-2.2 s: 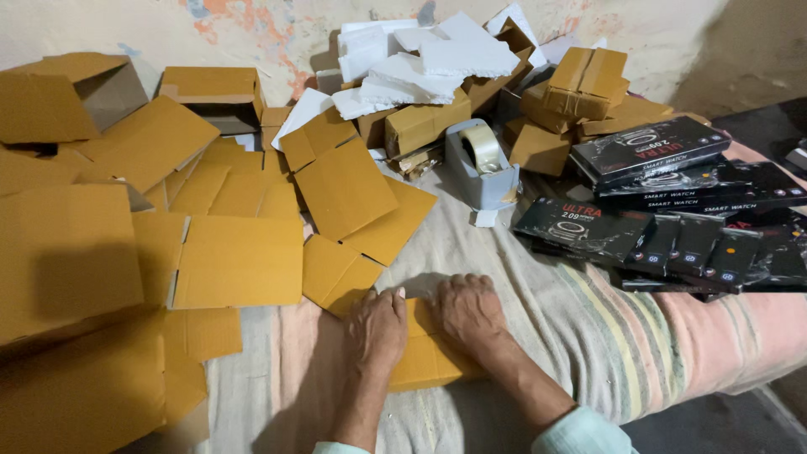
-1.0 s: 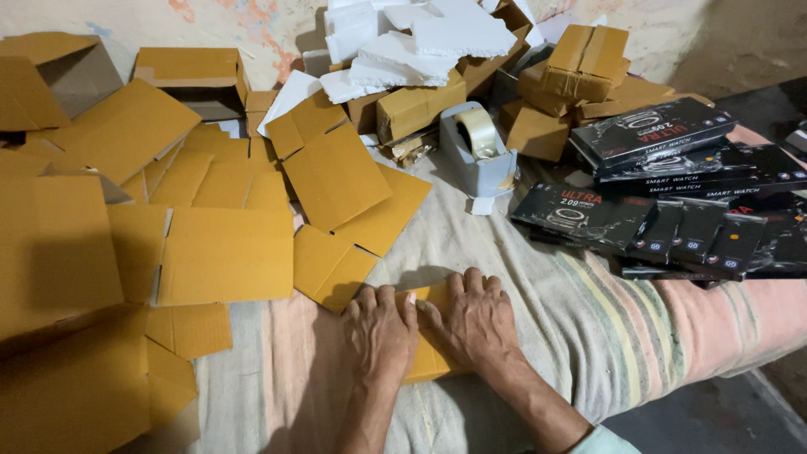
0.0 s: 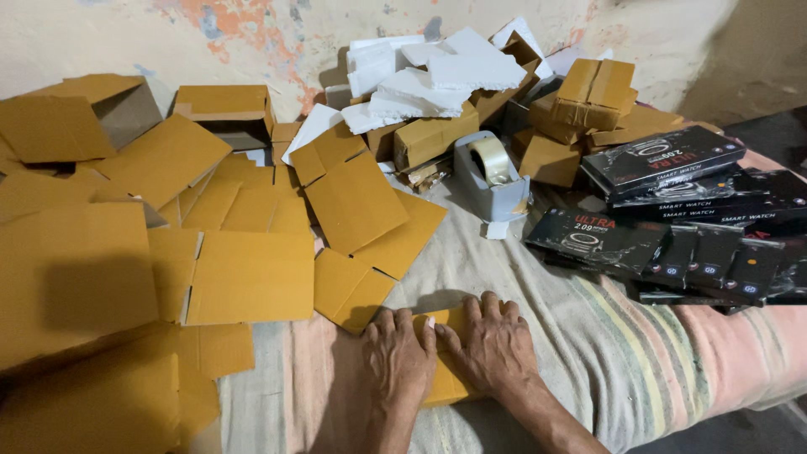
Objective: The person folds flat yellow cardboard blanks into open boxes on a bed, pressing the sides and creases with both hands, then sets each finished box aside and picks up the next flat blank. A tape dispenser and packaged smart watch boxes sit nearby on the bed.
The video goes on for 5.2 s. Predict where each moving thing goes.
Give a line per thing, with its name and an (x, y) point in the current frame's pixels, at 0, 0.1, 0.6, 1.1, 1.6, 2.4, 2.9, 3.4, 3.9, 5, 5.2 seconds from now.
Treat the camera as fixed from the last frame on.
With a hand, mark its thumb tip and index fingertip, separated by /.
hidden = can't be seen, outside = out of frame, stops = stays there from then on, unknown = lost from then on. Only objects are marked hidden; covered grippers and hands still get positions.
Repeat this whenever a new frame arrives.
left hand: (431, 320)/(407, 320) (430, 320)/(409, 323) (432, 319)/(410, 322) (431, 318)/(408, 321) (432, 319)/(408, 321) (429, 320)/(407, 319) (427, 320)/(408, 321) (419, 332)/(419, 320) stops
right hand: (439, 330)/(470, 303) (440, 331)/(471, 303) (441, 330)/(469, 302) (445, 331)/(472, 301) (448, 325)/(472, 299) (448, 328)/(472, 300) (446, 329)/(470, 298) (431, 334)/(430, 314) (426, 325)/(431, 321) stops

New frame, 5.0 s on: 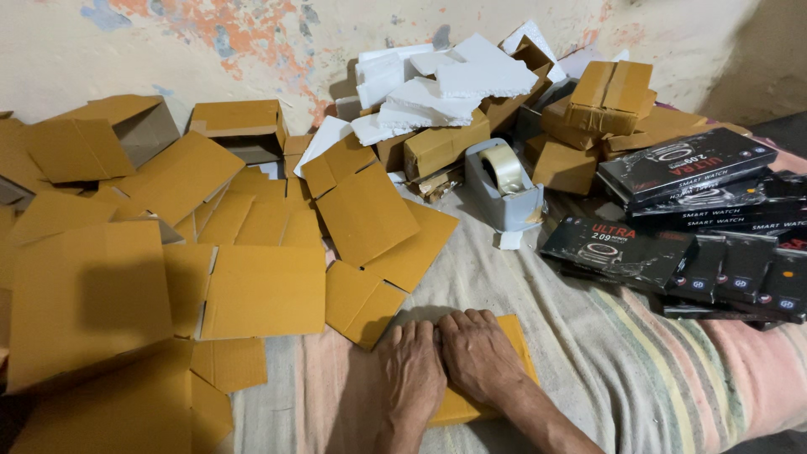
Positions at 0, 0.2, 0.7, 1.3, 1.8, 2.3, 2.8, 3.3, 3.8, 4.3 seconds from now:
left hand: (431, 344)/(429, 338) (434, 343)/(429, 341) (432, 347)/(430, 339) (432, 342)/(430, 337) (431, 345)/(429, 339) (432, 342)/(429, 341) (430, 329)/(428, 332) (438, 330)/(433, 320) (469, 447)/(440, 342) (432, 434)/(400, 358)
right hand: (438, 338)/(445, 334) (439, 340)/(446, 333) (440, 340)/(444, 332) (440, 340)/(445, 334) (437, 342)/(443, 335) (439, 340)/(445, 335) (442, 340)/(451, 332) (456, 333)/(461, 331) (447, 417)/(456, 323) (502, 416)/(497, 325)

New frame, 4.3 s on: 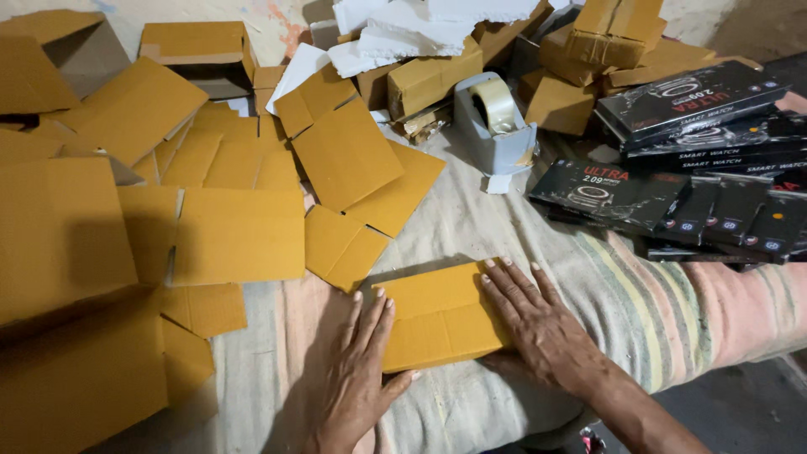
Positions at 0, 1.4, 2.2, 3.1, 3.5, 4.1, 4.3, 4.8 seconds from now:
yellow cardboard box blank: (338, 141) (338, 141) (338, 141) (318, 106) (375, 260) (399, 282) (404, 290) (413, 301)
left hand: (415, 372)/(384, 303) (408, 314)/(373, 285) (414, 321)/(412, 308) (331, 162)/(315, 126) (281, 327)/(285, 307) (252, 323)/(281, 302) (278, 305)/(319, 284) (340, 375)/(308, 302)
right hand: (482, 356)/(482, 270) (491, 296)/(506, 258) (378, 346)/(369, 308) (459, 334)/(461, 317) (512, 307)/(520, 267) (521, 243)/(493, 227) (506, 265)/(487, 239) (547, 284)/(513, 235)

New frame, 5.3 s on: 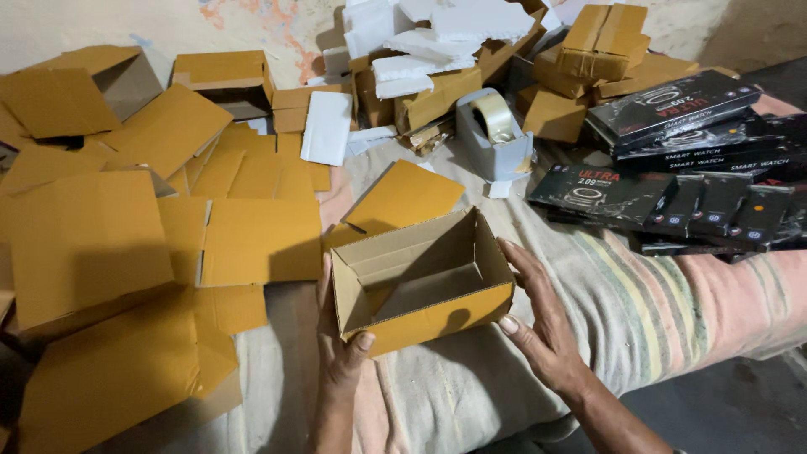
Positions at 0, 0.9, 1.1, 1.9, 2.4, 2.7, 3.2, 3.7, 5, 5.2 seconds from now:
yellow cardboard box blank: (422, 281) (420, 279) (420, 281) (426, 291) (426, 293) (427, 297) (428, 297) (422, 298) stops
left hand: (371, 337)/(327, 259) (382, 307)/(347, 267) (387, 304)/(338, 240) (402, 320)/(372, 277) (450, 262)/(436, 241) (398, 251)/(386, 263) (400, 269)/(388, 265) (391, 269)/(382, 271) (436, 346)/(388, 270) (419, 351)/(377, 275)
right hand: (502, 319)/(510, 247) (491, 273)/(496, 224) (497, 289)/(494, 225) (399, 293)/(413, 235) (461, 270)/(462, 236) (462, 269)/(456, 233) (466, 272)/(456, 232) (424, 275)/(433, 259) (456, 304)/(445, 251) (464, 329)/(468, 241)

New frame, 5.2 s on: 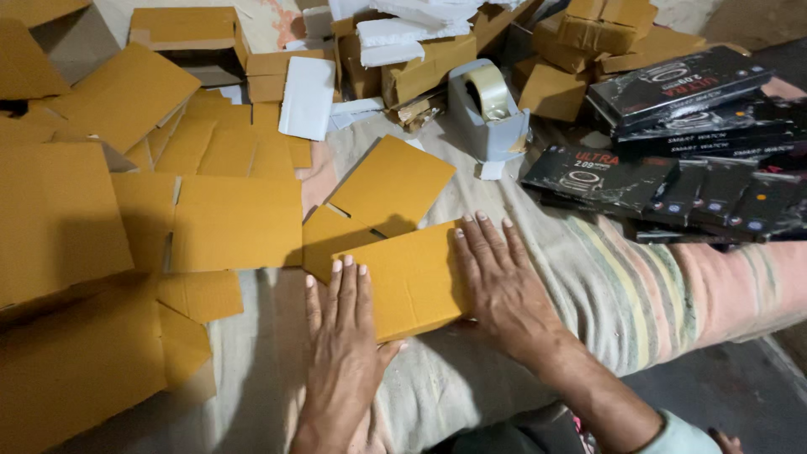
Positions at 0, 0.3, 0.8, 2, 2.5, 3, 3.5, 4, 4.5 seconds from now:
left hand: (405, 339)/(361, 260) (403, 312)/(401, 257) (409, 323)/(397, 256) (380, 235)/(372, 241) (387, 237)/(380, 244) (379, 235)/(372, 244) (375, 232)/(368, 241) (388, 252)/(383, 243) (383, 247)/(382, 227)
right hand: (451, 317)/(458, 226) (444, 296)/(428, 245) (431, 307)/(419, 253) (392, 243)/(402, 240) (399, 242)/(412, 238) (413, 238)/(426, 237) (433, 233)/(443, 221) (402, 247)/(411, 243) (392, 340)/(396, 229)

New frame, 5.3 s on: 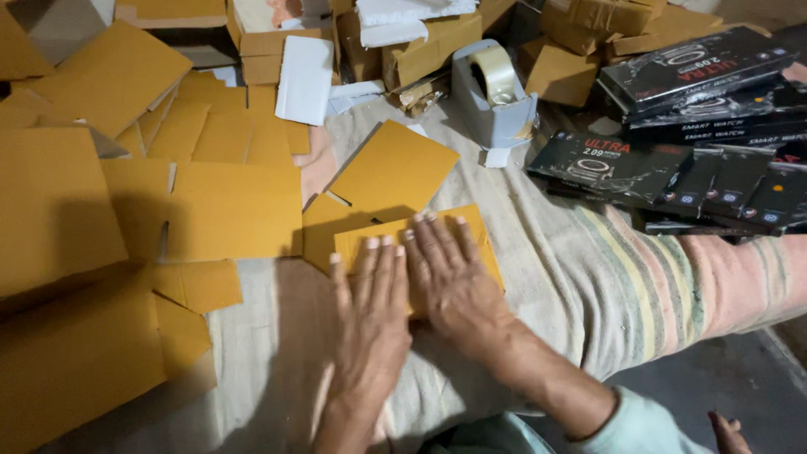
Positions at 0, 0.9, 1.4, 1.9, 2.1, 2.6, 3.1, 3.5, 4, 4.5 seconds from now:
yellow cardboard box blank: (416, 267) (410, 264) (419, 287) (417, 292) (412, 283) (422, 287) (413, 286) (414, 292) stops
left hand: (407, 309)/(392, 247) (365, 289)/(350, 247) (355, 350)/(312, 288) (361, 335)/(355, 307) (348, 326)/(339, 286) (376, 344)/(392, 299) (380, 304)/(328, 255) (385, 323)/(344, 271) (354, 348)/(329, 277) (367, 304)/(349, 272)
right hand: (430, 286)/(416, 227) (462, 265)/(474, 210) (503, 294)/(498, 263) (482, 299)/(453, 256) (442, 309)/(421, 240) (507, 273)/(495, 264) (469, 276)/(503, 223) (404, 302)/(446, 233) (377, 288)/(393, 237) (457, 255)/(459, 229)

